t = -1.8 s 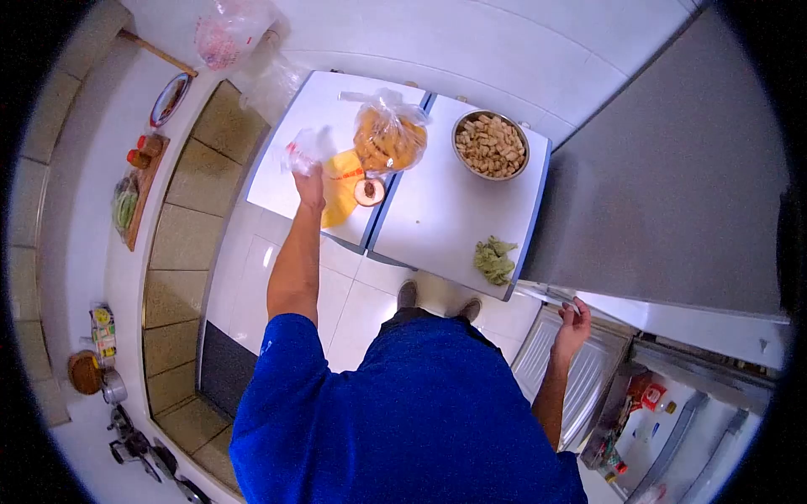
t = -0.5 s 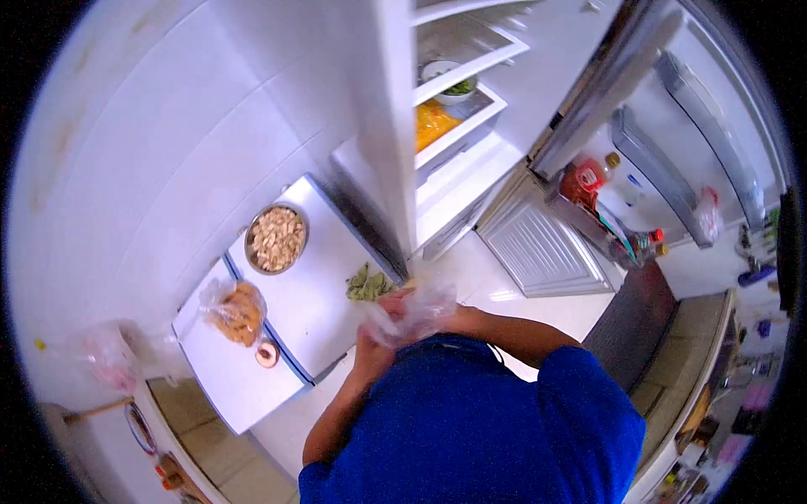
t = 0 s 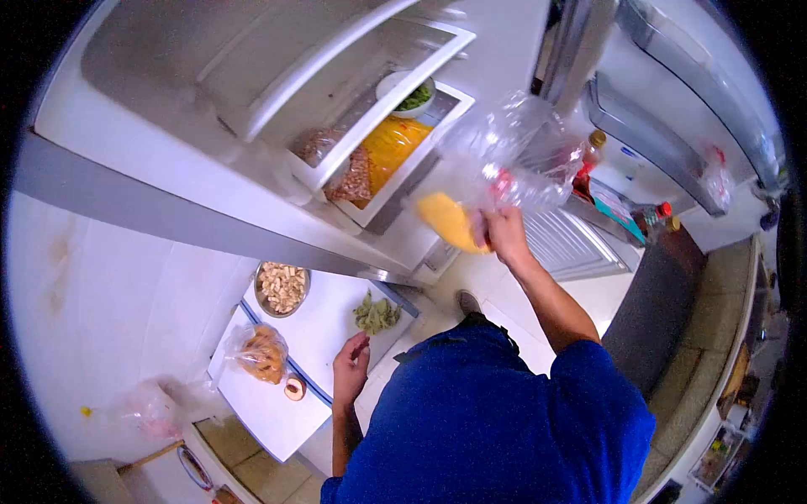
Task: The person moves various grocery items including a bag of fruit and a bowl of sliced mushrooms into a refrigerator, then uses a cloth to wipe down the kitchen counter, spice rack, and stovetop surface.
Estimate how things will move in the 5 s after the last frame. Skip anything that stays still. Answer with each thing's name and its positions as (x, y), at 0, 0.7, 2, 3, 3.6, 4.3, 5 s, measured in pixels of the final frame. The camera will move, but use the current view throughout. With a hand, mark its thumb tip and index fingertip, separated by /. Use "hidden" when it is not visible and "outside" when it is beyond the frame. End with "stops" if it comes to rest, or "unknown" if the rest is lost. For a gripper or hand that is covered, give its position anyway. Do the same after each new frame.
clear plastic bag with flat yellow food: (469, 205) (357, 120) hidden hidden hidden hidden (370, 147)
peach half: (294, 388) (294, 388) (294, 376) (395, 324) (407, 327) (411, 308) (448, 32)
left hand: (367, 349)/(366, 335) (377, 387)/(369, 377) (306, 376)/(288, 371) (398, 343)/(358, 308) (403, 352)/(372, 314) (412, 345)/(380, 293) (364, 367)/(356, 354)
right hand: (478, 210)/(474, 218) (329, 125)/(333, 124) (471, 254)/(468, 240) (403, 348)/(383, 301) (415, 327)/(400, 305) (415, 350)/(408, 286) (442, 45)/(458, 25)

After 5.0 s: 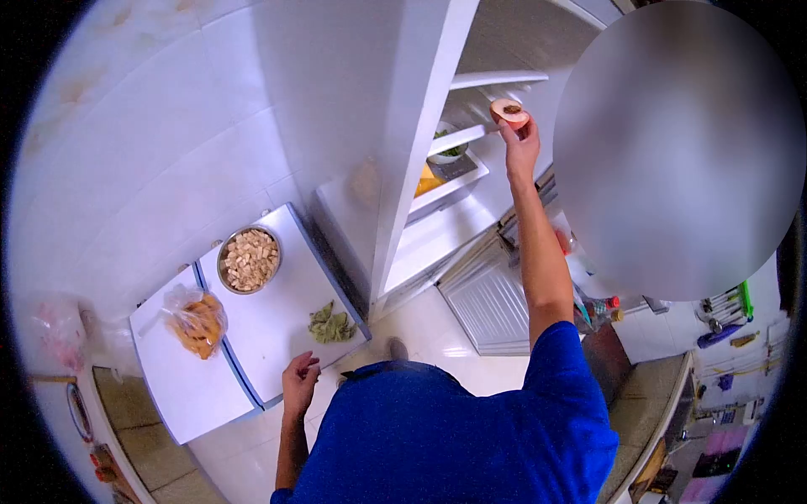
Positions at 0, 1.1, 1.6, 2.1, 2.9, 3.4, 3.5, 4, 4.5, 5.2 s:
metal bowl of sliced mushrooms: (250, 260) (250, 260) (249, 261) (274, 327) (441, 335) (554, 85) (523, 52) hidden hidden hidden
left hand: (317, 367)/(311, 353) (247, 297)/(254, 296) (256, 288)/(259, 277) (272, 363)/(274, 349) (384, 364)/(393, 350) (319, 359)/(326, 353) (308, 361)/(314, 356) (288, 382)/(292, 376) (197, 359)/(183, 364) (168, 311)/(173, 312)
right hand: (503, 121)/(519, 111) (481, 250)/(486, 237) (493, 346)/(496, 340) (412, 322)/(409, 311) (475, 362)/(475, 337) (605, 121)/(584, 119) (571, 74)/(555, 77) (495, 28)/(490, 28) (577, 117)/(559, 107) (573, 269)/(566, 260)

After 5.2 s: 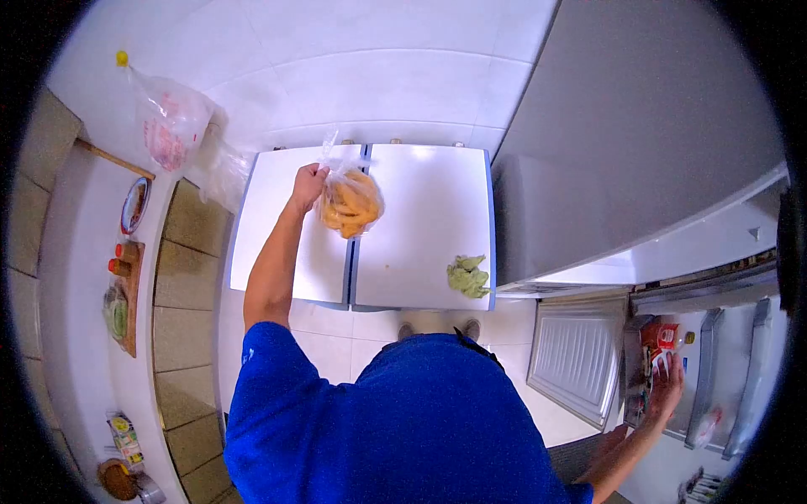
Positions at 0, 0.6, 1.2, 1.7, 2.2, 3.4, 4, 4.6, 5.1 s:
knotted plastic bag of golden-orange food: (349, 200) (486, 311) (643, 347) (680, 204) (695, 206) (664, 175) (695, 193) (695, 193) hidden
left hand: (327, 170)/(330, 174) (474, 285)/(468, 294) (540, 333)/(552, 319) (480, 326)/(480, 315) (480, 327)/(478, 315) (474, 326)/(471, 315) (455, 325)/(453, 313) (448, 331)/(451, 318) (431, 360)/(437, 341)
right hand: (678, 361)/(676, 352) (493, 313)/(526, 277) (658, 369)/(659, 357) (699, 201)/(701, 190) (700, 206)/(705, 196) (650, 172)/(655, 167) (607, 267)/(619, 255) (588, 308)/(583, 310) (534, 396)/(544, 388)

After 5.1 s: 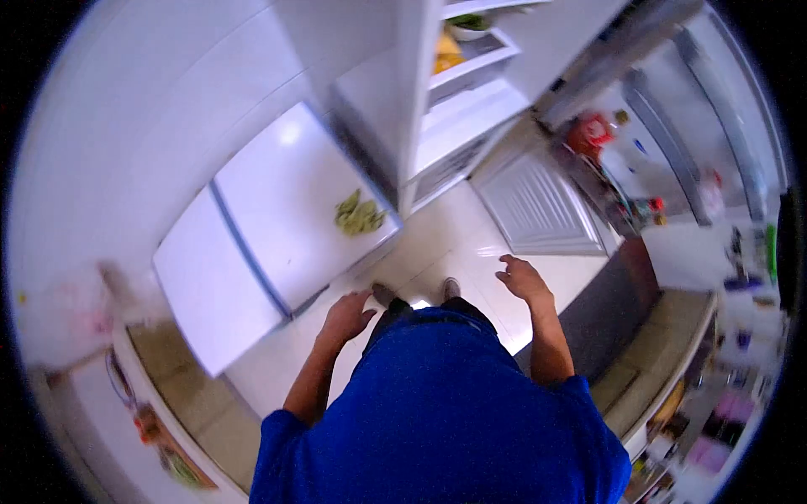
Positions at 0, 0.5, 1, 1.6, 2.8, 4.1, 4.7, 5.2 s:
light green cloth: (359, 214) (359, 214) (325, 228) (336, 288) (338, 188) (287, 435) (364, 431) (446, 473)
left hand: (373, 311)/(368, 291) (388, 375)/(376, 365) (324, 366)/(334, 358) (313, 295)/(323, 285) (293, 373)/(296, 365) (401, 461)/(396, 461) (531, 417)/(529, 421) (568, 377)/(569, 385)
right hand: (498, 275)/(503, 260) (434, 266)/(425, 252) (324, 238)/(311, 230) (333, 293)/(317, 287) (335, 203)/(326, 186) (271, 445)/(286, 448) (360, 446)/(372, 439) (453, 479)/(454, 473)

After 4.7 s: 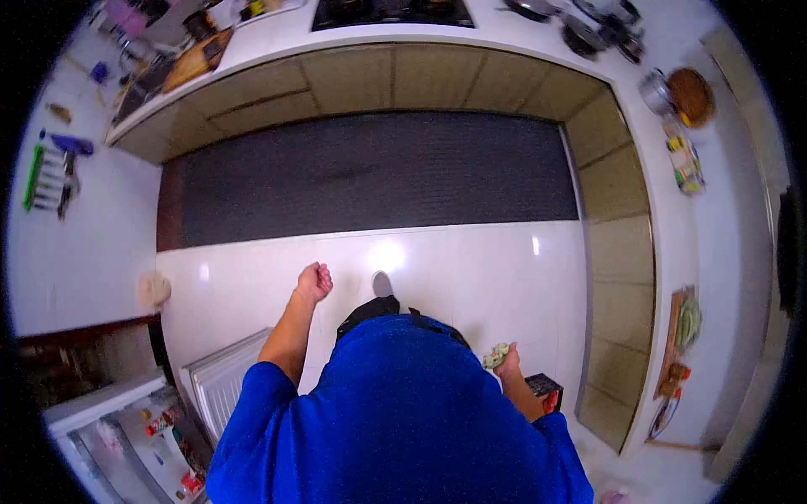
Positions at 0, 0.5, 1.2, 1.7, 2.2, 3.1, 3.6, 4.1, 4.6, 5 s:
light green cloth: (497, 357) (466, 237) (325, 117) (293, 125) (261, 125) (173, 117) (155, 89) (142, 87) stops
left hand: (318, 262)/(322, 266) (258, 272)/(259, 270) (210, 235)/(210, 226) (149, 193)/(152, 188) (126, 142)/(127, 138) (125, 86)/(133, 91) (132, 89)/(135, 91) (122, 79)/(127, 78) (122, 78)/(127, 78) (119, 72)/(126, 71)
right hand: (514, 341)/(498, 342) (459, 208)/(451, 220) (306, 97)/(311, 102) (261, 113)/(265, 119) (240, 116)/(243, 118) (162, 102)/(164, 105) (142, 71)/(143, 78) (131, 69)/(130, 74) (123, 81)/(130, 78) (126, 67)/(130, 65)

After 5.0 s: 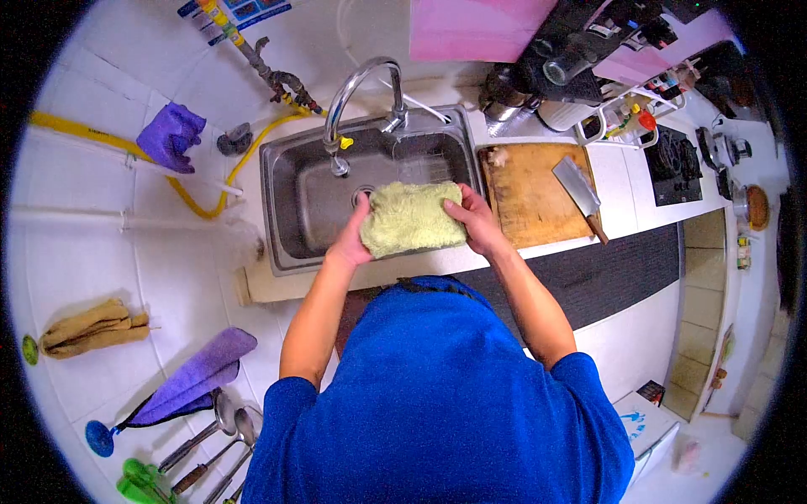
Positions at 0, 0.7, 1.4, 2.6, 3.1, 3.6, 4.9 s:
light green cloth: (412, 218) (426, 215) (421, 229) (421, 225) (431, 175) (428, 167) (428, 167)
tan cloth: (95, 329) (95, 329) (95, 329) (95, 329) (95, 329) (95, 329) (498, 289)
left hand: (364, 194)/(401, 197) (377, 217)/(384, 207) (384, 237)/(386, 217) (425, 224)/(428, 205) (409, 180)/(402, 175) (178, 296)/(167, 293) (531, 288)/(535, 275)
right hand: (444, 206)/(441, 193) (471, 201)/(481, 173) (460, 235)/(458, 224) (457, 199)/(456, 193) (448, 178)/(448, 175) (492, 236)/(492, 238) (540, 291)/(537, 258)

